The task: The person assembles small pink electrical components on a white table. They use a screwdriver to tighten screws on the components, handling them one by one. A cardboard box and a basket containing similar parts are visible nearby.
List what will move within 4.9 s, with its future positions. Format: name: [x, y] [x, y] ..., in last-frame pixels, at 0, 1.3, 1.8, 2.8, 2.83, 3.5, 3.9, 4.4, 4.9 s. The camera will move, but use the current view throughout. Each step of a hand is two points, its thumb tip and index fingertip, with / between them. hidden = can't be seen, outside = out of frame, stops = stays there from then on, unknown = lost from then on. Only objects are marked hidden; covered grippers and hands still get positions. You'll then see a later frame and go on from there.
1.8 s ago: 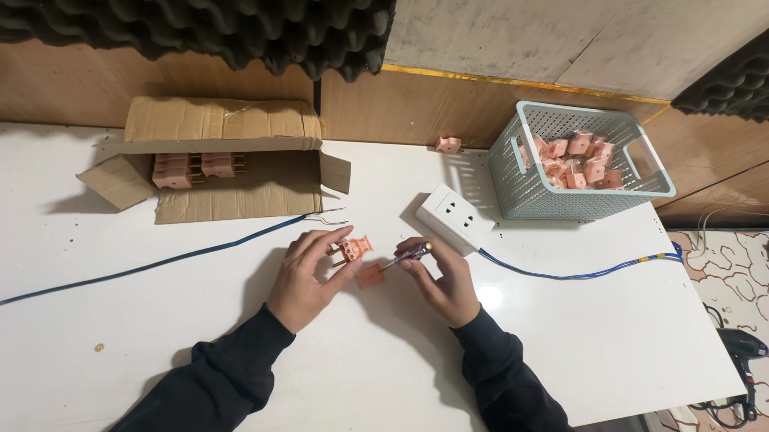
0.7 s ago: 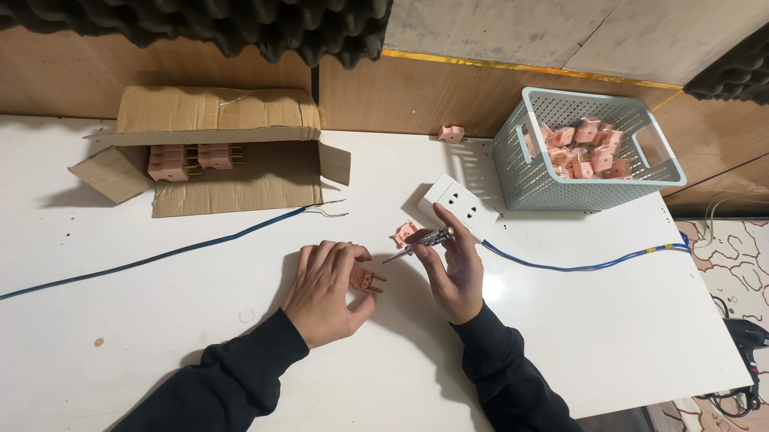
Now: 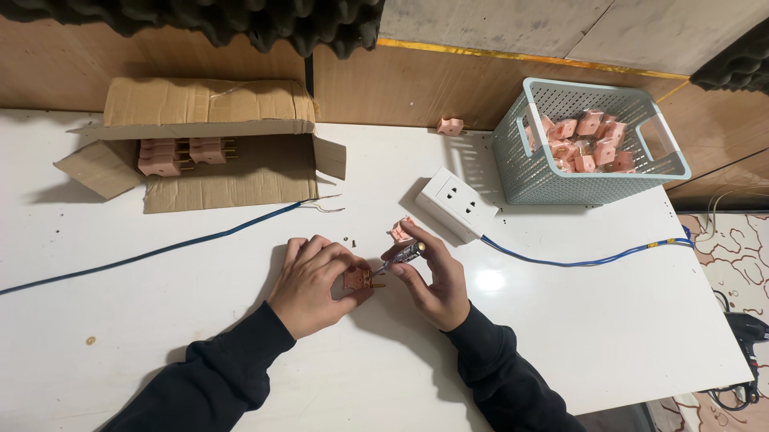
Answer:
clear-handled screwdriver: [399, 256] [383, 260] stops
right hand: [396, 265]/[406, 220] [382, 264]/[376, 242] [385, 265]/[379, 231] [402, 263]/[387, 238] [397, 266]/[387, 240] [395, 267]/[389, 234] [385, 273]/[386, 248] [382, 273]/[380, 244] [396, 263]/[388, 231]

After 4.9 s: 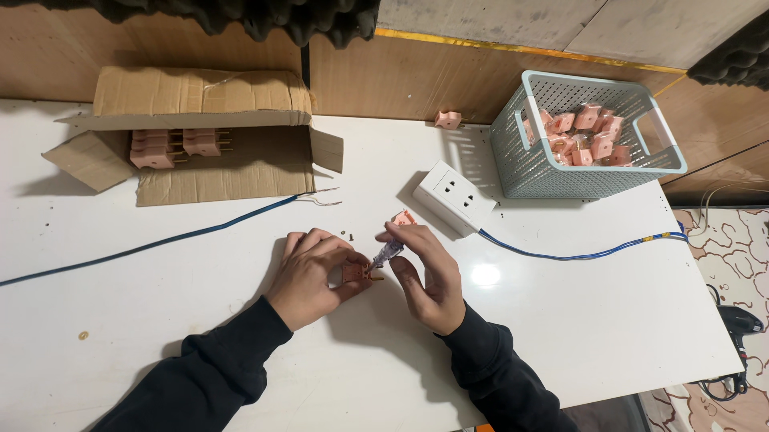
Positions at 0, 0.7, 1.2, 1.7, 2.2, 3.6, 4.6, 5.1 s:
clear-handled screwdriver: [386, 254] [416, 231] [397, 244] [397, 246] [396, 247] [389, 251] stops
left hand: [364, 284]/[362, 267] [341, 254]/[336, 230] [363, 285]/[357, 255] [373, 284]/[361, 263] stops
right hand: [396, 256]/[388, 224] [430, 232]/[445, 200] [405, 245]/[418, 219] [401, 250]/[417, 225] [398, 253]/[413, 229] [400, 252]/[397, 224] [393, 256]/[400, 221] [389, 256]/[398, 222]

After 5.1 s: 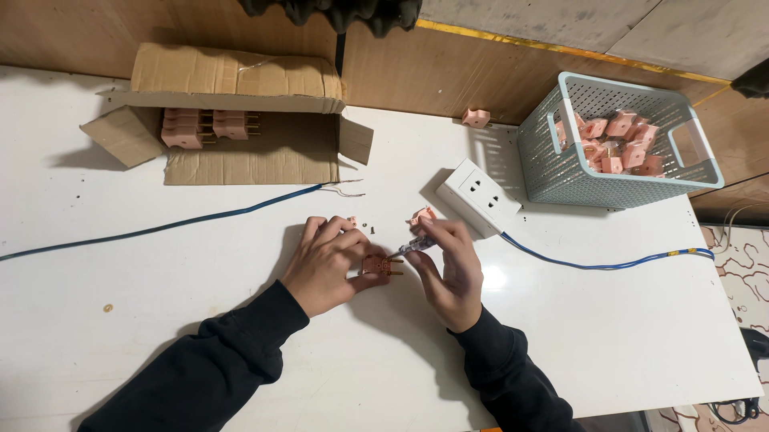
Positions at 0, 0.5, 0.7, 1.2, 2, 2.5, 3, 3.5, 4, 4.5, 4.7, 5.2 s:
clear-handled screwdriver: [413, 246] [411, 253] [411, 254] [410, 255] [413, 255] [412, 256] [414, 258] [425, 225] [416, 215] [404, 211] stops
dark blue cable with stripped ends: [183, 223] [183, 223] [183, 223] [183, 223] [183, 223] [183, 223] [183, 223] [183, 223] [182, 223] [171, 245] [169, 256] [172, 254]
left hand: [386, 278]/[381, 255] [385, 281]/[380, 256] [384, 281]/[381, 256] [381, 280]/[381, 255] [385, 278]/[379, 257] [382, 279]/[380, 257] [381, 280]/[380, 257] [384, 277]/[380, 249] [328, 189]/[320, 170] [336, 209]/[330, 214] [353, 227]/[348, 235] [363, 250]/[355, 263]
right hand: [413, 252]/[425, 218] [418, 254]/[427, 232] [418, 256]/[427, 234] [414, 256]/[423, 237] [431, 255]/[419, 231] [426, 258]/[421, 228] [420, 261]/[421, 226] [444, 233]/[456, 224] [419, 224]/[423, 208] [410, 224]/[410, 206] [387, 244]/[383, 217] [380, 253]/[379, 253]

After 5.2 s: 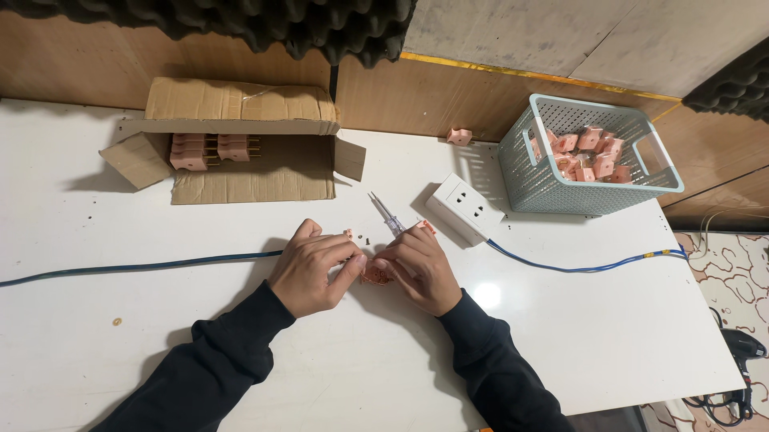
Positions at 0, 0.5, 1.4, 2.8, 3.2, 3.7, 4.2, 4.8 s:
dark blue cable with stripped ends: [186, 263] [193, 261] [198, 270] [201, 265] [199, 265] [199, 265] [205, 270] [202, 272]
brass plug pin: [392, 267] [392, 267] [383, 262] [392, 251] [392, 251] [385, 257] [383, 262] [383, 263]
left hand: [360, 258]/[353, 271] [363, 282]/[343, 259] [371, 280]/[355, 268] [356, 248]/[341, 267] [361, 250]/[347, 263] [362, 255]/[350, 266] [387, 296]/[376, 255] [362, 279]/[372, 260]
right hand: [376, 261]/[375, 261] [411, 247]/[410, 254] [388, 267]/[385, 263] [393, 255]/[390, 247] [393, 254]/[391, 248] [389, 259]/[387, 253] [384, 265]/[383, 257] [388, 265]/[384, 262]

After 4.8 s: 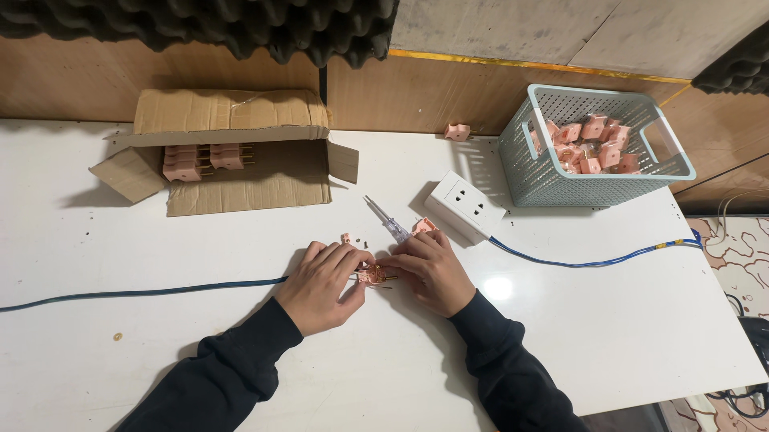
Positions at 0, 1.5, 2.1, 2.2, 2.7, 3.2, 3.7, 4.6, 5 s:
clear-handled screwdriver: [390, 223] [395, 227] [416, 248] [414, 249] [412, 253] [410, 254] [404, 256] [395, 247] [394, 253]
right hand: [387, 269]/[383, 265] [409, 241]/[414, 231] [428, 247]/[419, 230] [428, 249]/[418, 232] [431, 253]/[419, 216] [426, 255]/[415, 218] [413, 259]/[409, 218] [397, 252]/[396, 222] [392, 251]/[391, 228]

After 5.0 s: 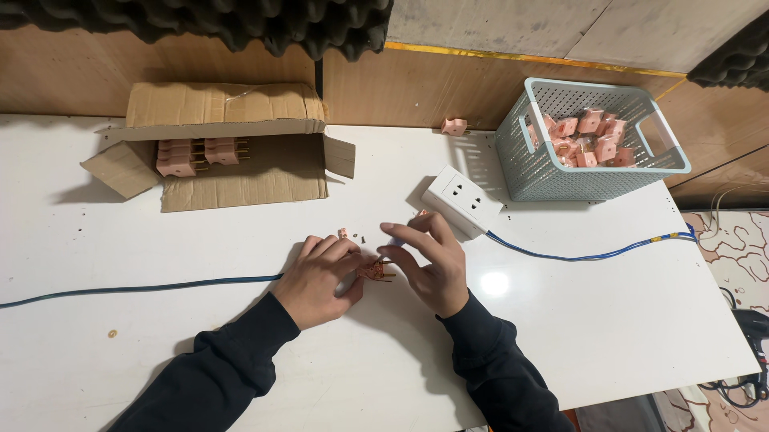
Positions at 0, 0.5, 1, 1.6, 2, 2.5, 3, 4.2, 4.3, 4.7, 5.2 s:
clear-handled screwdriver: [392, 246] [389, 242] [392, 243] [393, 247] [390, 248] [391, 250] [390, 246] [387, 249] [386, 248] [398, 243] [418, 219]
right hand: [390, 244]/[388, 221] [394, 242]/[383, 221] [397, 244]/[386, 225] [388, 246]/[383, 223] [387, 248]/[385, 229] [383, 254]/[383, 233] [388, 253]/[378, 230] [390, 250]/[378, 231] [383, 251]/[380, 234] [383, 242]/[396, 230] [428, 220]/[454, 222]

